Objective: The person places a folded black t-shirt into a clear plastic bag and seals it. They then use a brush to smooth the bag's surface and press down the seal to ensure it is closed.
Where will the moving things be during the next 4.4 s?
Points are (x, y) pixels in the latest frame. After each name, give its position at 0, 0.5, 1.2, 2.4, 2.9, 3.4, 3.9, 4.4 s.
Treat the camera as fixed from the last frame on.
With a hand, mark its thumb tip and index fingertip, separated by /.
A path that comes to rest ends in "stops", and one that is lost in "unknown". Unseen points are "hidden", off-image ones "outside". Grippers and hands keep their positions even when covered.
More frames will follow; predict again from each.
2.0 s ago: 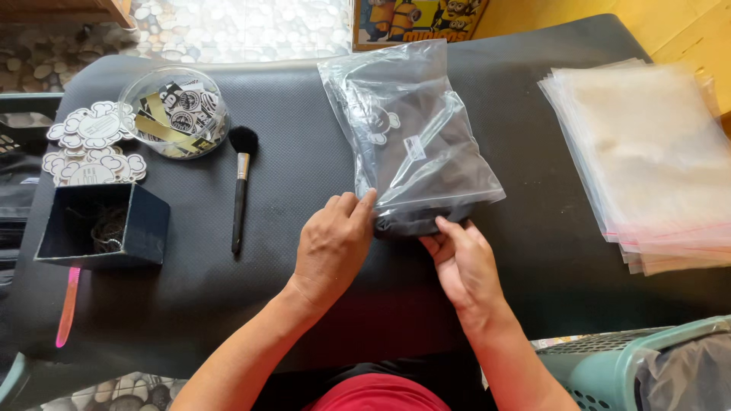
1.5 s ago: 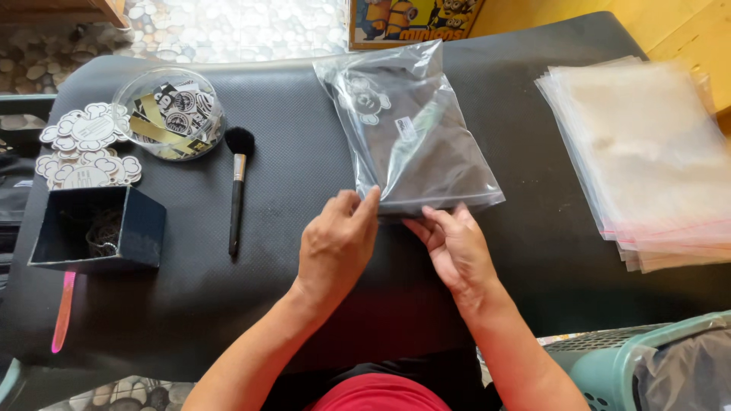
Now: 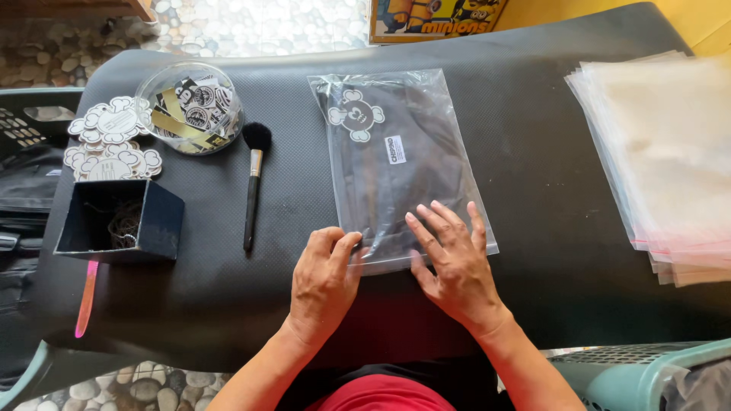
left hand: (362, 246)/(356, 236) (354, 241)/(354, 238) (351, 230)/(339, 215) (328, 91)/(315, 76) (337, 91)/(312, 72) (355, 103)/(320, 74) (350, 269)/(338, 253) (340, 263)/(340, 259)
right hand: (412, 250)/(406, 217) (410, 245)/(397, 234) (396, 263)/(386, 226) (449, 126)/(462, 109) (434, 134)/(453, 104) (447, 126)/(464, 98) (393, 285)/(373, 237) (373, 247)/(363, 236)

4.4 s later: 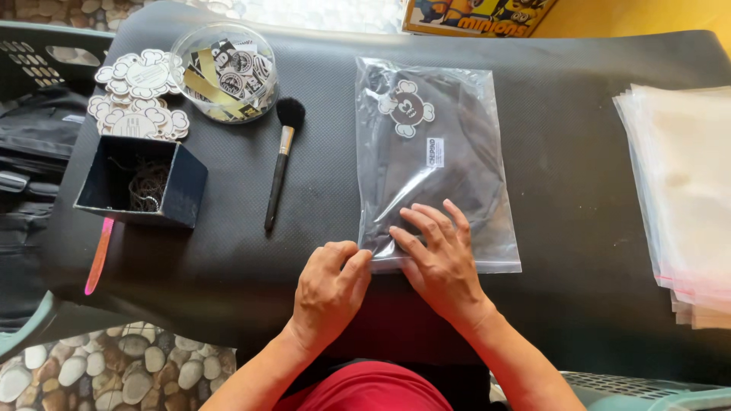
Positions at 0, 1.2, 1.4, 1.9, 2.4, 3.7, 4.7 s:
clear plastic zip bag: (433, 163) (425, 158) (426, 158) (424, 159) (424, 160) (400, 152) (397, 152)
folded black fabric item with tag: (433, 159) (427, 152) (428, 152) (427, 153) (427, 154) (409, 150) (408, 150)
left hand: (364, 256)/(367, 253) (361, 260)/(365, 255) (361, 274)/(358, 251) (357, 251)/(349, 224) (353, 251)/(343, 230) (348, 226)/(342, 218) (344, 225)/(341, 226)
right hand: (399, 244)/(391, 232) (396, 254)/(381, 236) (410, 259)/(397, 249) (404, 267)/(399, 257) (408, 273)/(407, 257) (247, 84)/(281, 79) (242, 50)/(260, 56)

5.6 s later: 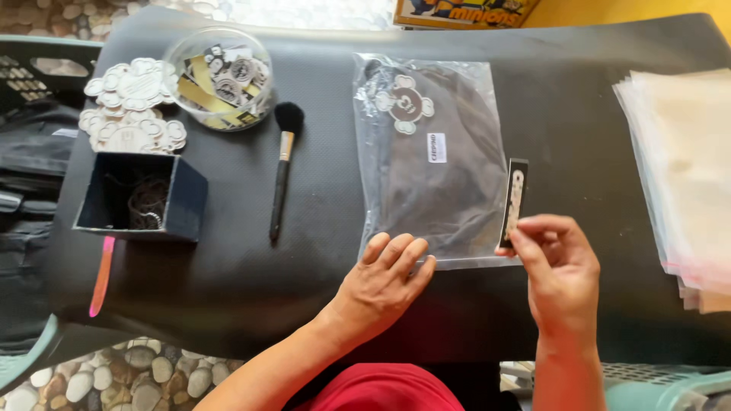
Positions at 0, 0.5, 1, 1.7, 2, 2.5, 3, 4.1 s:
folded black fabric item with tag: (434, 156) (436, 162) (432, 165) (428, 165) stops
black rectangular logo sticker: (514, 203) (451, 284) (445, 244) (435, 190) (431, 167) stops
left hand: (417, 272)/(432, 261) (435, 234)/(431, 235) (439, 249)/(438, 246) (391, 282)/(378, 248) (366, 266)/(348, 243) (362, 265)/(357, 241) (358, 267)/(365, 284) (355, 265)/(360, 282)
right hand: (517, 233)/(525, 227) (466, 305)/(457, 299) (429, 231)/(438, 217) (429, 305)/(435, 282) (421, 269)/(413, 261) (488, 264)/(491, 247) (526, 259)/(518, 266) (514, 254)/(511, 253)

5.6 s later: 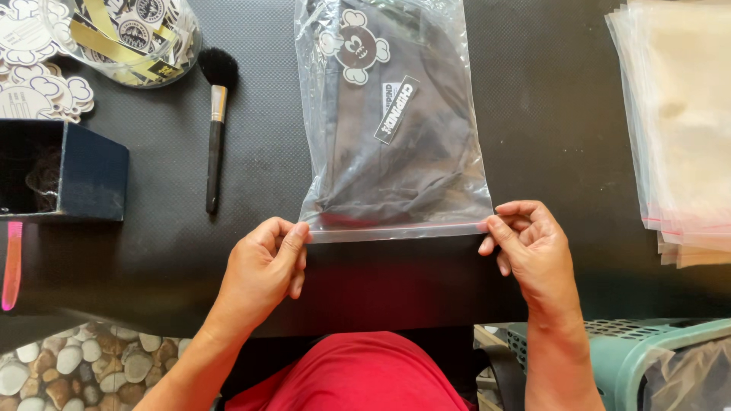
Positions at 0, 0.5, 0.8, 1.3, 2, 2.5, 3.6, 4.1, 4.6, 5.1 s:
folded black fabric item with tag: (391, 110) (393, 114) (390, 117) (391, 118) (391, 119) (391, 121) (398, 124) stops
black rectangular logo sticker: (396, 110) (398, 116) (396, 116) (398, 117) (398, 117) (397, 120) stops
left hand: (299, 224)/(310, 243) (305, 232)/(314, 250) (308, 231)/(307, 257) (309, 236)/(313, 245) (318, 237)/(315, 251) (319, 240)/(313, 251) (314, 246)/(322, 256) stops
right hand: (494, 217)/(501, 209) (495, 221)/(514, 212) (492, 222)/(508, 217) (493, 222)/(510, 216) (495, 220)/(510, 216) (495, 223)/(513, 214) (494, 234)/(479, 237) (484, 239)/(482, 249) stops

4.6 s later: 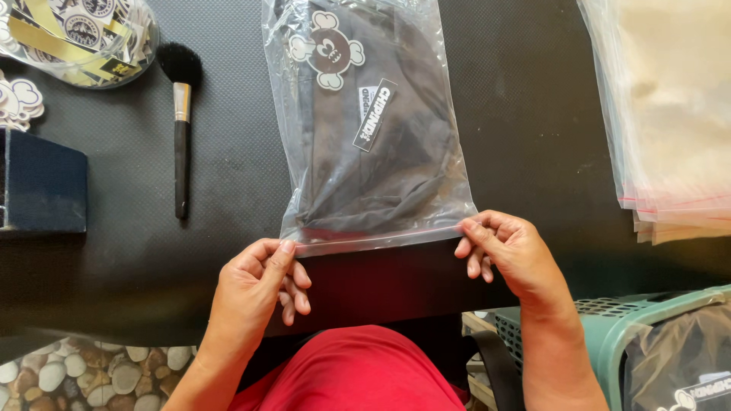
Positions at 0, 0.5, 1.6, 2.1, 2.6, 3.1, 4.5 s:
clear plastic zip bag: (368, 118) (368, 118) (369, 119) (364, 101) stops
folded black fabric item with tag: (370, 114) (370, 115) (371, 115) (367, 101) stops
black rectangular logo sticker: (375, 114) (375, 115) (374, 115) (374, 101) (374, 92) stops
left hand: (291, 246)/(304, 254) (290, 246)/(304, 253) (290, 245)/(301, 253) (287, 216)/(302, 220) (266, 211)/(262, 213) (449, 217)/(448, 218) (451, 212)/(446, 214)
right hand: (466, 224)/(459, 232) (466, 226)/(459, 234) (477, 224)/(454, 229) (476, 200)/(460, 210) (471, 201)/(460, 211) (469, 200)/(463, 212) (460, 204)/(459, 214)

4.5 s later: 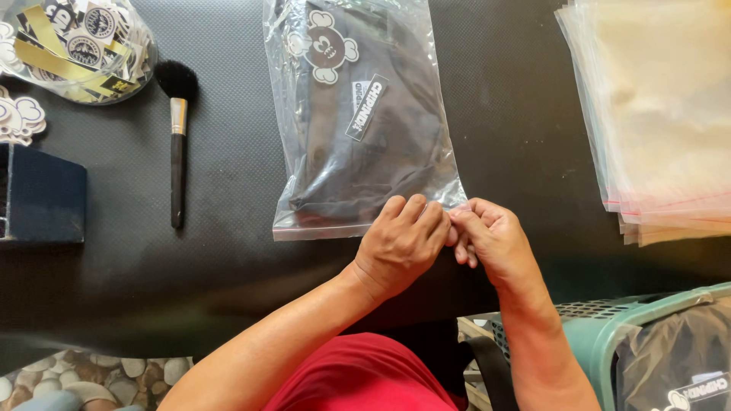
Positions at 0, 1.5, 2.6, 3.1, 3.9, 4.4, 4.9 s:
left hand: (440, 218)/(436, 220) (437, 224)/(432, 222) (438, 228)/(431, 222) (440, 228)/(433, 223) (414, 225)/(415, 226) (421, 226)/(418, 235) (423, 227)/(420, 234)

